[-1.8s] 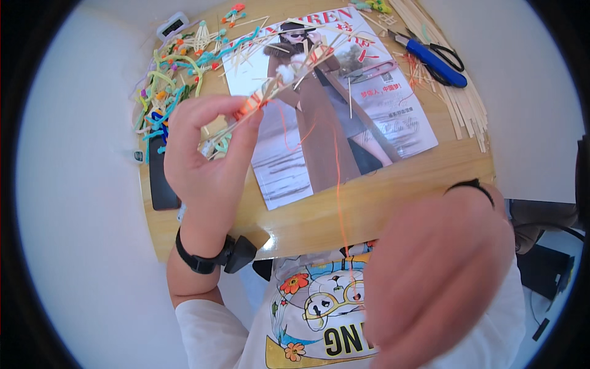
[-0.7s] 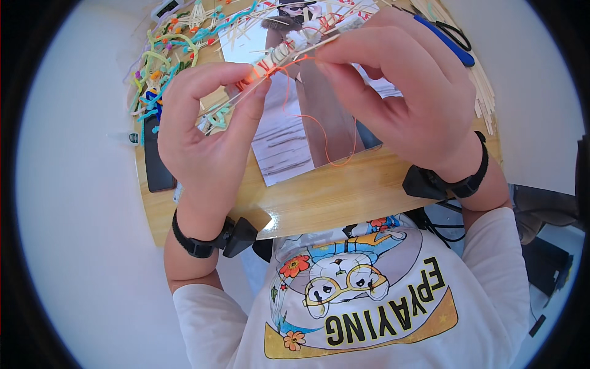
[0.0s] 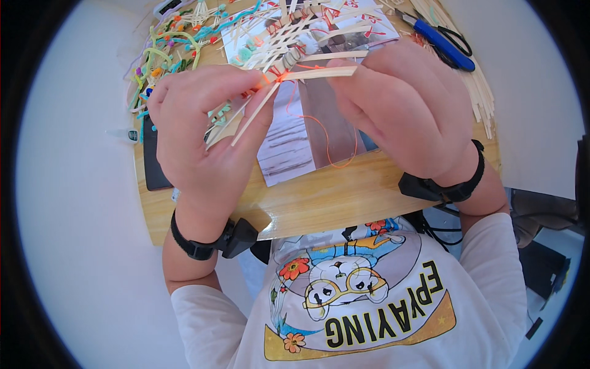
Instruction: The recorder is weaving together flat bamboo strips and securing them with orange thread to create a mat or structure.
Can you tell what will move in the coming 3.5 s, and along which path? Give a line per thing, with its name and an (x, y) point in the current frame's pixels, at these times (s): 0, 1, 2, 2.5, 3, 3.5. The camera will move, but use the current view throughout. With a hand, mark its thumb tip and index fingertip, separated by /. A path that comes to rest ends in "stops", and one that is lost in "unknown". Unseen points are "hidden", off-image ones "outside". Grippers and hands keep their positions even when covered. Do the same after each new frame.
woven bamboo mat: (284, 44) (290, 55) (292, 68) (307, 68) (299, 70) (311, 76)
left hand: (264, 92)/(253, 78) (269, 101)/(265, 88) (270, 90)/(253, 73) (273, 95)/(262, 82) (273, 86)/(257, 72) (282, 103)/(269, 88)
right hand: (340, 79)/(338, 72) (339, 91)/(329, 79) (346, 83)/(336, 58) (376, 101)/(376, 97) (380, 64)/(376, 51) (379, 81)/(381, 66)

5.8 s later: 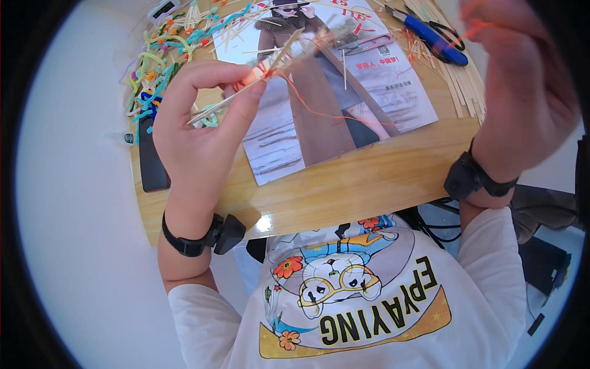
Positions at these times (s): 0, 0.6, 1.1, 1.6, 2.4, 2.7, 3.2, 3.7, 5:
woven bamboo mat: (284, 63) (299, 82) (280, 78) (281, 81) (281, 84) (284, 80) (280, 76) (279, 78) (260, 86)
orange thread strand: (332, 116) (339, 123) (319, 117) (313, 118) (315, 119) (312, 119) (310, 117) (308, 119) (287, 131)
left hand: (252, 84)/(238, 73) (270, 104)/(257, 87) (262, 87)/(245, 73) (269, 91)/(254, 77) (270, 90)/(256, 77) (270, 95)/(255, 78) (268, 95)/(253, 80) (271, 99)/(257, 85) (279, 114)/(290, 93)

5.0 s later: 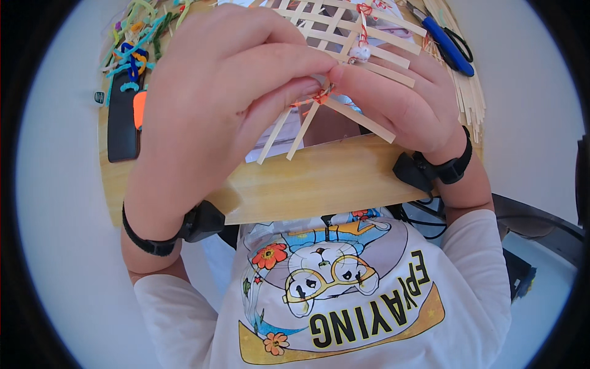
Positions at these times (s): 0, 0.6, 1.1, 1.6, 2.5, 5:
woven bamboo mat: (312, 32) (315, 66) (325, 78) (325, 78) (280, 73) (270, 73)
orange thread strand: (309, 101) (306, 57) (257, 75) (332, 190) (378, 91) (382, 106)
left hand: (299, 79)/(326, 57) (271, 47)/(275, 43) (226, 1)/(241, 13) (315, 227)/(299, 202) (265, 53)/(249, 51) (253, 51)/(236, 50)
right hand: (349, 91)/(337, 71) (353, 97)/(348, 85) (399, 101)/(378, 78) (332, 189)/(315, 177) (419, 65)/(389, 65) (551, 100)/(536, 73)

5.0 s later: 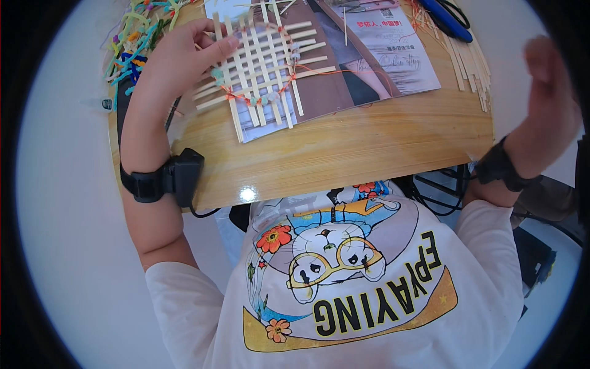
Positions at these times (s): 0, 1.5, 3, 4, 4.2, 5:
woven bamboo mat: (255, 63) (262, 66) (295, 42) (290, 42) (297, 42) (302, 55)
orange thread strand: (355, 76) (309, 68) (344, 47) (352, 53) (351, 59) (329, 55)
left hand: (235, 46)/(222, 47) (278, 96)/(273, 69) (287, 92)/(301, 83) (281, 87)/(292, 80) (284, 97)/(306, 86) (293, 106)/(310, 97)
right hand: (541, 42)/(515, 14) (324, 74)/(322, 68) (355, 39)/(344, 43) (368, 50)/(356, 48) (369, 60)/(358, 57) (343, 46)/(334, 47)

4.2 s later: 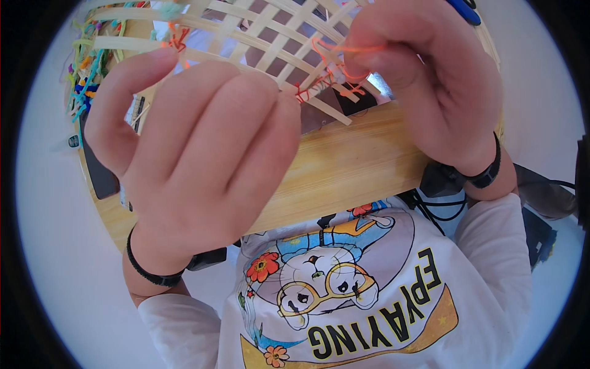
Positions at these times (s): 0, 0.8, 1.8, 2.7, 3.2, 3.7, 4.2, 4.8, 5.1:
woven bamboo mat: (263, 35) (274, 50) (267, 47) (208, 16) (214, 16) (200, 18) (192, 5) (193, 2) outside
orange thread strand: (348, 54) (314, 50) (301, 134) (306, 80) outside (317, 59) (299, 72) (242, 83) (246, 86)
left hand: (255, 117)/(282, 102) (272, 122)/(292, 112) (261, 106)/(261, 87) (233, 55)/(224, 51) (242, 60)/(230, 58) (228, 58)/(218, 57) (224, 46)/(213, 41) (229, 48)/(219, 37) (208, 40)/(205, 30)
right hand: (377, 54)/(359, 50) (335, 34)/(321, 36) (322, 129)/(310, 128) (386, 75)/(373, 70) unknown

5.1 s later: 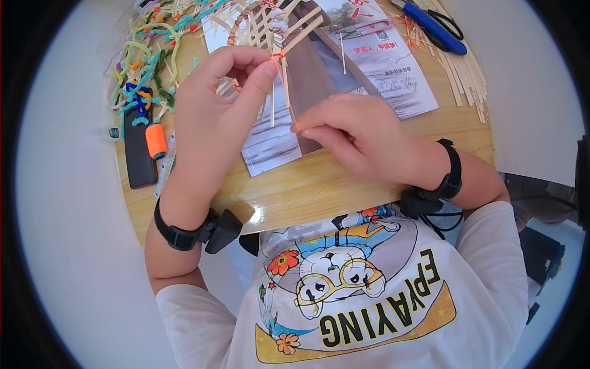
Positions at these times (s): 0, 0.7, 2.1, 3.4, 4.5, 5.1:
woven bamboo mat: (254, 37) (268, 43) (272, 73) (269, 54) (290, 76) (278, 52)
orange thread strand: (290, 106) (324, 46) (321, 93) (313, 121) (363, 97) (321, 94)
left hand: (270, 70)/(265, 62) (284, 83)/(274, 76) (293, 112)/(290, 101) (295, 85)/(290, 80) (306, 119)/(300, 111) (285, 93)/(278, 85)
right hand: (310, 133)/(301, 127) (348, 38)/(333, 48) (335, 89)/(331, 92) (327, 137)/(315, 133) (345, 53)/(334, 65) (340, 86)/(316, 66)

